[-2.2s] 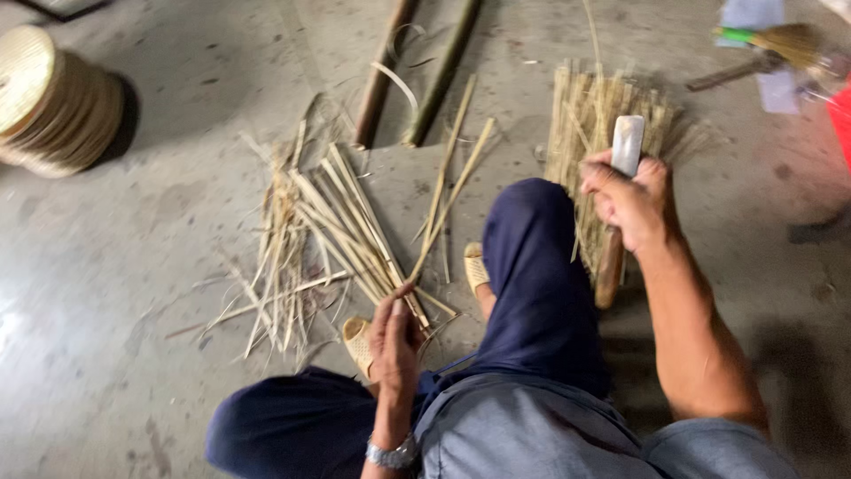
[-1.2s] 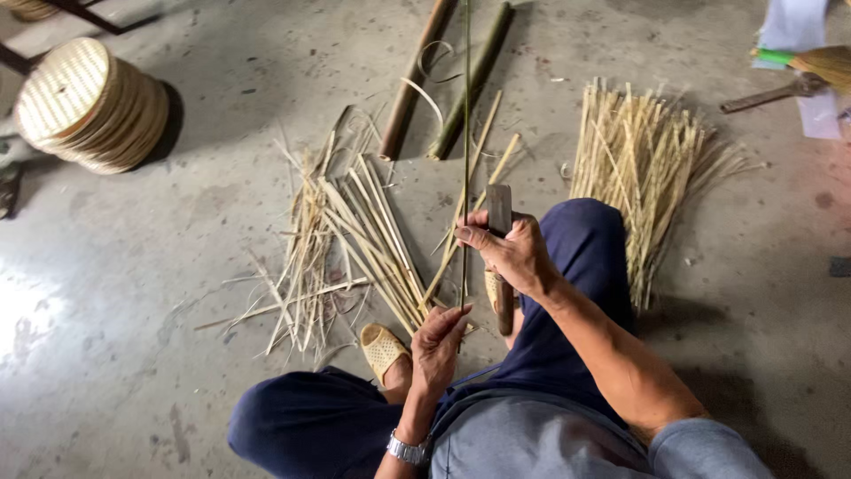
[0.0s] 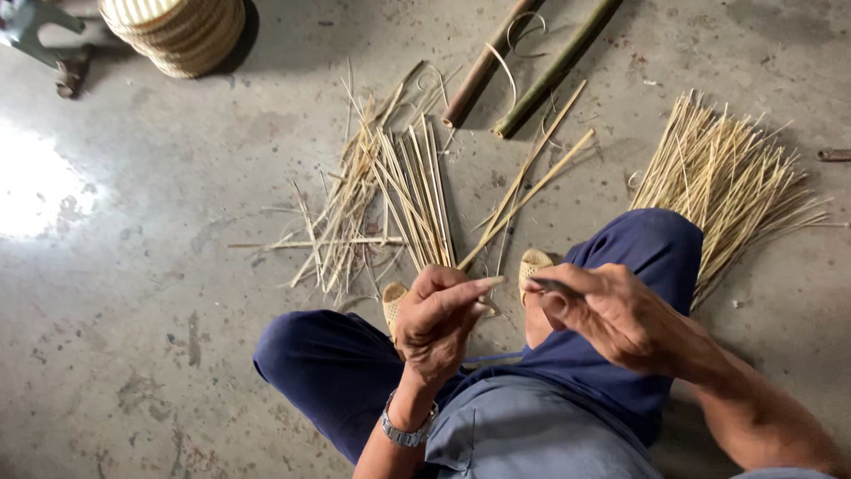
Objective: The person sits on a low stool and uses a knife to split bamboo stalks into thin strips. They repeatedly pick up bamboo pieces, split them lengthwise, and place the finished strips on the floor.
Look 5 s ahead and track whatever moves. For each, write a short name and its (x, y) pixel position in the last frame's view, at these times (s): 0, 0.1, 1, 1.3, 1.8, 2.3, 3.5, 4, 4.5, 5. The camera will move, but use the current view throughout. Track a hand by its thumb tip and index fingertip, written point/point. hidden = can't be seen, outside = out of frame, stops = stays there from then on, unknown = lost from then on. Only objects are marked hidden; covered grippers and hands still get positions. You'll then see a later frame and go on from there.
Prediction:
wooden-handled knife: (565, 293) (565, 326) (565, 347) (571, 349) (588, 349) (591, 352) (559, 359) (550, 341) (548, 329) (556, 297)
thin bamboo strip: (479, 295) (484, 302) (497, 347) (497, 349) (496, 364) (500, 368) (491, 355) (477, 336) (494, 327) (499, 310)
left hand: (490, 306)/(483, 286) (496, 318)/(487, 298) (505, 354)/(496, 332) (504, 356)/(495, 334) (506, 372)/(493, 352) (510, 371)/(497, 353) (499, 363)/(484, 346) (493, 350)/(478, 310) (494, 332)/(486, 315) (481, 326)/(484, 316)
right hand: (548, 304)/(529, 281) (552, 322)/(526, 297) (536, 375)/(510, 347) (543, 385)/(519, 356) (535, 382)/(514, 351) (542, 384)/(524, 358) (531, 379)/(538, 366) (520, 364)/(509, 347) (509, 351)/(507, 334) (528, 315)/(521, 328)

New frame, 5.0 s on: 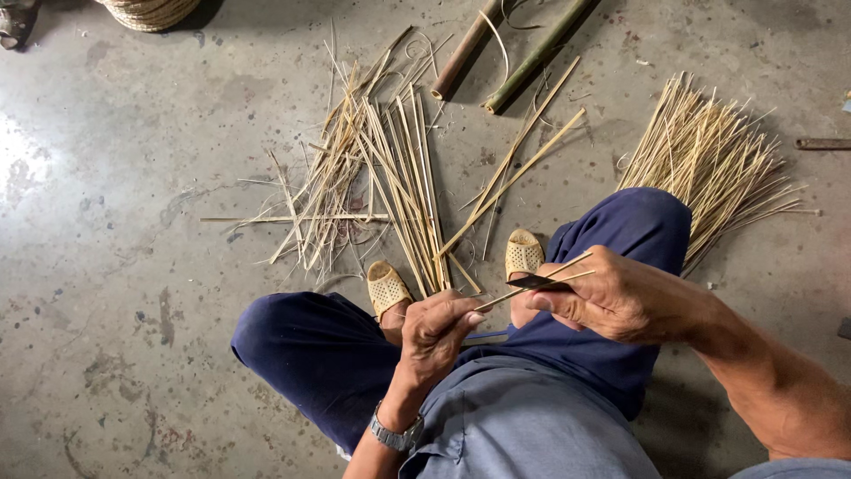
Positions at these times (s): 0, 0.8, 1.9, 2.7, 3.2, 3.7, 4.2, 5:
wooden-handled knife: (565, 286) (572, 278) (568, 271) (565, 274) (544, 287) (543, 286) (540, 285) (553, 296)
thin bamboo strip: (503, 298) (575, 267) (614, 235) (614, 243) (622, 236) (624, 234) (629, 221) (564, 239)
left hand: (481, 313)/(484, 303) (494, 314)/(489, 280) (476, 310)/(477, 305) (469, 306)/(471, 291) (499, 300)/(499, 291) (470, 312)/(470, 297) (472, 305)/(465, 273) (505, 294)/(510, 238)
right hand: (538, 305)/(527, 317) (548, 298)/(513, 279) (545, 287)/(528, 285) (537, 287)/(523, 277) (509, 299)/(520, 309) (524, 300)/(520, 316) (518, 299)/(518, 315) (513, 315)/(503, 310)

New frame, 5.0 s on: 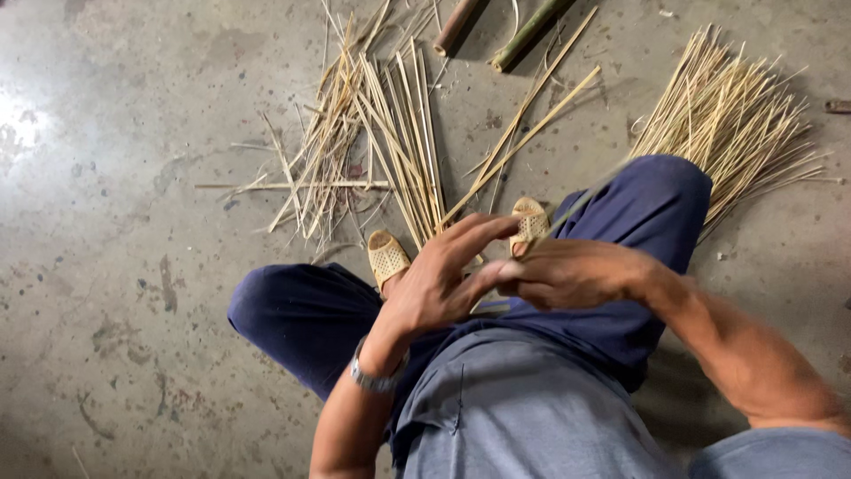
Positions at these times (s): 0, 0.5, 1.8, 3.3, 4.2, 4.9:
wooden-handled knife: (558, 273) (586, 316) (717, 279) (708, 312) (697, 311) (664, 229)
thin bamboo strip: (572, 213) (450, 175) (492, 182) (660, 262) (747, 236) (688, 164)
left hand: (508, 273)/(514, 214) (440, 177)/(447, 172) (466, 192)/(471, 188) (340, 112)/(357, 91) (410, 249)/(408, 249) (446, 238)/(428, 238)
right hand: (516, 292)/(505, 287) (518, 341)/(532, 336) (681, 228)/(680, 222) (661, 321)/(663, 317) (693, 281)/(699, 286) (663, 231)/(672, 215)

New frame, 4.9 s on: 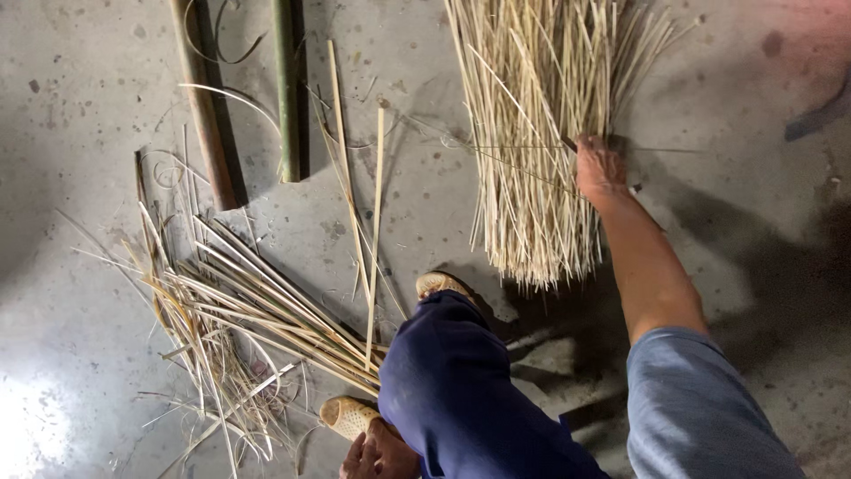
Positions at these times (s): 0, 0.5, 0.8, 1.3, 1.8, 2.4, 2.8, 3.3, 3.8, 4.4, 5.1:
wooden-handled knife: (588, 157) (576, 178) (562, 188) (539, 183) (413, 215) (397, 255) (379, 292) (434, 366) outside outside outside
thin bamboo strip: (558, 148) (516, 156) (504, 156) (480, 120) (420, 93) stops
wider green-skinned bamboo strip: (356, 213) (356, 213) (356, 213) (356, 213) (356, 213) (338, 180) (272, 360) outside outside outside outside
left hand: (379, 408)/(365, 404) (379, 410)/(370, 408) (372, 424)/(371, 421) (390, 426)/(385, 420) (402, 423)/(400, 414) (411, 417)/(403, 407) outside/(178, 427) outside outside outside outside
right hand: (587, 162)/(584, 133) (575, 190)/(578, 182) (557, 199)/(564, 182) (522, 178)/(531, 183) (385, 218)/(401, 215) (349, 242)/(368, 249) (352, 325)/(335, 326) (351, 416)/(325, 364) outside outside outside

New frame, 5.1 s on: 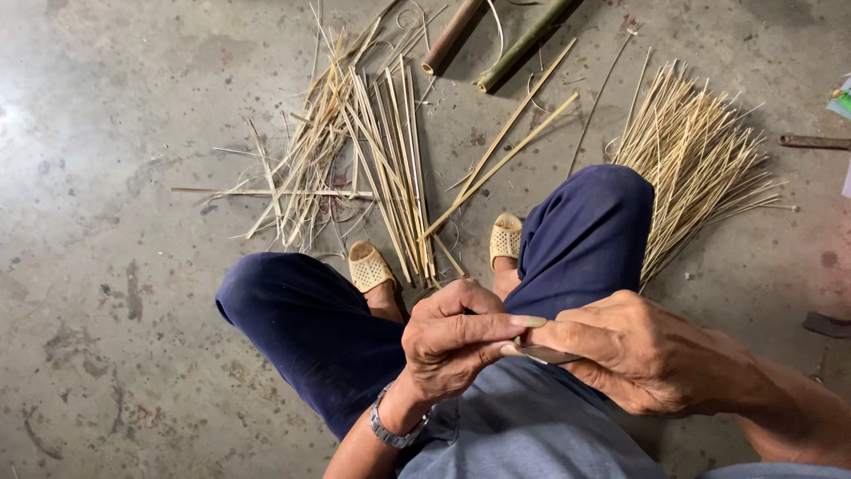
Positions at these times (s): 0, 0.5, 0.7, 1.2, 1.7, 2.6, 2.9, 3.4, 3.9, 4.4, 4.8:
wooden-handled knife: (578, 351) (575, 353) (575, 353) (601, 356) (606, 363) (578, 345) (589, 336) (578, 330) (588, 314) (569, 310) (577, 294)
wider green-skinned bamboo strip: (492, 330) (476, 324) (470, 322) (458, 320) (456, 328) (505, 338) (516, 325) (532, 325) (547, 309) (561, 303) (579, 288)
left hand: (522, 352)/(520, 319) (522, 353)/(522, 324) (521, 353)/(522, 324) (529, 358)/(525, 336) (527, 365)/(526, 345) (518, 343)/(515, 314) (502, 334)/(496, 293) (514, 339)/(513, 313) (524, 343)/(511, 279) (492, 309)/(493, 286) (485, 303)/(475, 271)
right hand: (555, 369)/(533, 337) (556, 372)/(535, 347) (557, 371)/(534, 346) (562, 382)/(554, 359) (564, 389)/(557, 369) (540, 363)/(534, 344) (556, 352)/(552, 331) (550, 347)/(551, 330) (562, 332)/(561, 320) (546, 332)/(527, 312) (558, 315)/(546, 311)

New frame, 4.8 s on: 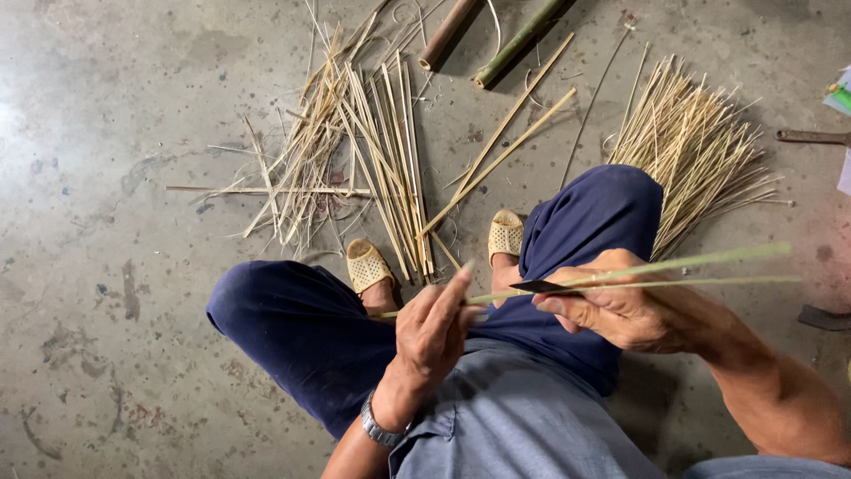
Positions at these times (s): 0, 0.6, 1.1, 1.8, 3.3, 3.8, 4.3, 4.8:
wooden-handled knife: (569, 291) (557, 310) (563, 297) (548, 309) (558, 287) (540, 294) (543, 284) (522, 292)
wider green-skinned bamboo strip: (572, 286) (580, 288) (595, 286) (600, 290) (627, 255) (630, 256) (639, 245) (640, 233)
left hand: (477, 301)/(467, 268) (491, 312)/(487, 291) (480, 303)/(463, 265) (484, 307)/(482, 284) (457, 313)/(460, 296) (485, 308)/(483, 295) (473, 308)/(476, 282) (488, 300)/(492, 291)
right hand: (550, 312)/(538, 309) (535, 330)/(525, 320) (543, 318)/(528, 310) (522, 326)/(518, 316) (541, 307)/(529, 302) (523, 315)/(500, 300) (526, 305)/(499, 288) (503, 312)/(490, 298)

